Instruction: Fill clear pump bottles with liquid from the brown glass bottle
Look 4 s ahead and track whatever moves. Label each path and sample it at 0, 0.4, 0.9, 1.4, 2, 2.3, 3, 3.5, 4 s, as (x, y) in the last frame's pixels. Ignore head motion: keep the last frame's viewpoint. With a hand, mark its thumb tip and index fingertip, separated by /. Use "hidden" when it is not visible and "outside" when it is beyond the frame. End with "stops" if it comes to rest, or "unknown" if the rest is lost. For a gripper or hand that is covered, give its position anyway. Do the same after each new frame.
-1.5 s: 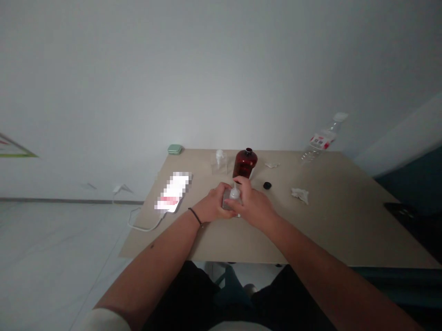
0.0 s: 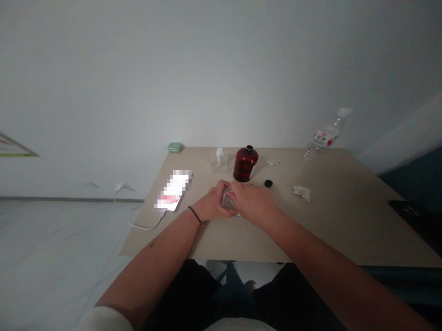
clear square pump bottle: (229, 200) (230, 197) (236, 197) (237, 197) (237, 198) (238, 198) (238, 199) (238, 197) (238, 195)
crumpled white tissue: (302, 192) (302, 192) (298, 193) (249, 199) (246, 191) (248, 197) stops
left hand: (238, 215)/(231, 189) (238, 214)/(231, 189) (239, 213)/(236, 183) (242, 211)/(235, 187) (238, 211)/(232, 175) (242, 217)/(232, 189) (232, 201)/(228, 179) (238, 211)/(234, 188) (237, 206)/(236, 186)
right hand: (229, 193)/(233, 190) (232, 194)/(232, 182) (302, 194)/(293, 191) (247, 198)/(241, 196) (244, 188)/(240, 190) (245, 193)/(241, 194) (246, 193)/(244, 194) (244, 186)/(241, 187) (248, 189)/(245, 191)

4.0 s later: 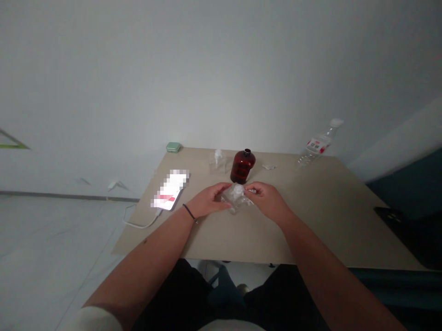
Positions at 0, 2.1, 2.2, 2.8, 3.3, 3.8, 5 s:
clear square pump bottle: (235, 197) hidden (220, 187) (222, 182) (219, 186) (221, 188) (220, 184)
crumpled white tissue: (247, 198) (231, 188) (233, 183) (238, 183) (233, 181) (235, 180) (232, 186)
right hand: (244, 191)/(241, 192) (231, 190)/(233, 191) (234, 184)/(235, 187) (236, 182)/(240, 185) (234, 180)/(237, 185) (236, 180)/(239, 183) (234, 188)/(235, 190)

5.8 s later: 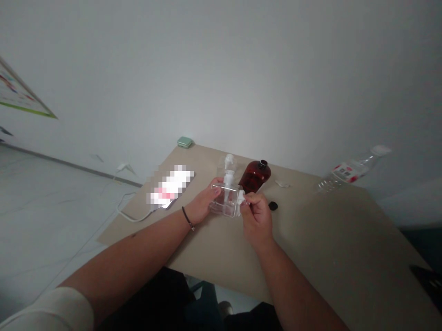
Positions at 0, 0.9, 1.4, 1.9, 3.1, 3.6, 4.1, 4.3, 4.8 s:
clear square pump bottle: (225, 198) (229, 198) (223, 187) (225, 194) (230, 196) (228, 199) stops
left hand: (221, 188)/(227, 185) (224, 189)/(231, 183) (217, 179)/(225, 178) (217, 185)/(231, 183) (218, 181)/(230, 181) (228, 200)/(230, 184) (225, 189)/(228, 182) (223, 195)/(231, 186) (223, 194)/(230, 185)
right hand: (243, 200)/(243, 203) (243, 199)/(244, 202) (236, 204)/(236, 205) (244, 196)/(245, 199) (250, 197)/(252, 200) (245, 194)/(246, 197) (236, 204)/(237, 206) (244, 196)/(243, 199) (241, 197)/(241, 200)

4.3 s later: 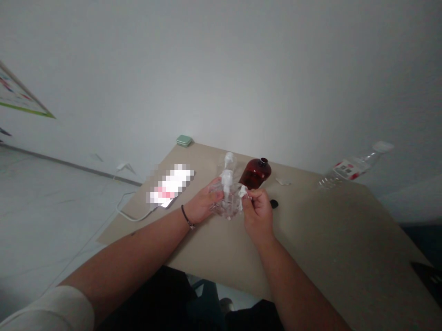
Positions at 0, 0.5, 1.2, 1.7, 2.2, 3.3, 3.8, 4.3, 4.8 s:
clear square pump bottle: (227, 197) (225, 196) (228, 188) (222, 184) (230, 190) hidden (230, 189) stops
crumpled white tissue: (242, 194) (241, 194) (237, 206) (240, 199) (241, 206) (231, 205) (243, 203) (239, 205) (237, 206)
left hand: (223, 194)/(231, 184) (223, 192)/(230, 183) (219, 192)/(233, 179) (221, 186)/(219, 171) (216, 191)/(230, 180) unknown
right hand: (244, 194)/(244, 197) (241, 195)/(241, 198) (236, 195)/(241, 196) (240, 194)/(246, 199) (236, 195)/(243, 197) (231, 197)/(236, 200) (240, 193)/(246, 195) (237, 195)/(244, 196) (232, 198)/(238, 195)

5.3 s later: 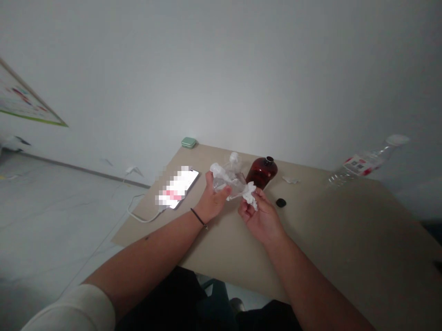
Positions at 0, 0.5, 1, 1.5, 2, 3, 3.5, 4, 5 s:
clear square pump bottle: (229, 183) (237, 191) (229, 184) (232, 188) (245, 206) (233, 179) (213, 154) (217, 166) (218, 165)
clear square pump bottle: (234, 163) (234, 163) (234, 163) (234, 163) (234, 163) (234, 163) (234, 163) (234, 163) (244, 145)
crumpled white tissue: (250, 194) (253, 200) (236, 203) (267, 197) (301, 233) stops
left hand: (232, 184)/(221, 172) (233, 193)/(234, 178) (226, 183)/(228, 175) (237, 194)/(226, 174) (248, 220)/(241, 191) (212, 178)/(210, 168) (235, 205)/(230, 209) (239, 212)/(236, 216) (230, 195)/(227, 194)
right hand: (249, 191)/(253, 195) (249, 191)/(254, 193) (238, 197)/(243, 199) (269, 193)/(275, 195) (307, 225)/(304, 225) (239, 163)/(239, 162) (216, 142)/(218, 135) (216, 155)/(219, 150) (249, 122)/(259, 122)

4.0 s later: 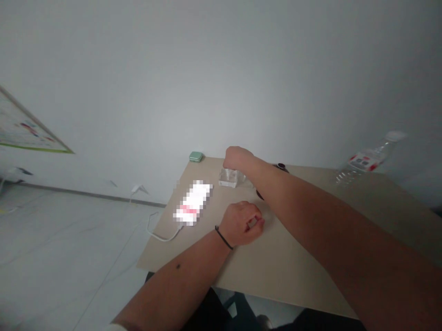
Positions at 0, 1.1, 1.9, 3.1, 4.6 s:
clear square pump bottle: (244, 180) (262, 157) (267, 218) (273, 218) (268, 214)
left hand: (261, 221)/(258, 225) (249, 205)/(246, 204) (268, 236)/(267, 200) (262, 228)/(259, 196) (270, 230)/(276, 193)
right hand: (227, 166)/(228, 161) (260, 135)/(267, 133) (266, 209)/(269, 206) (272, 211)/(269, 205) (265, 209)/(267, 201)

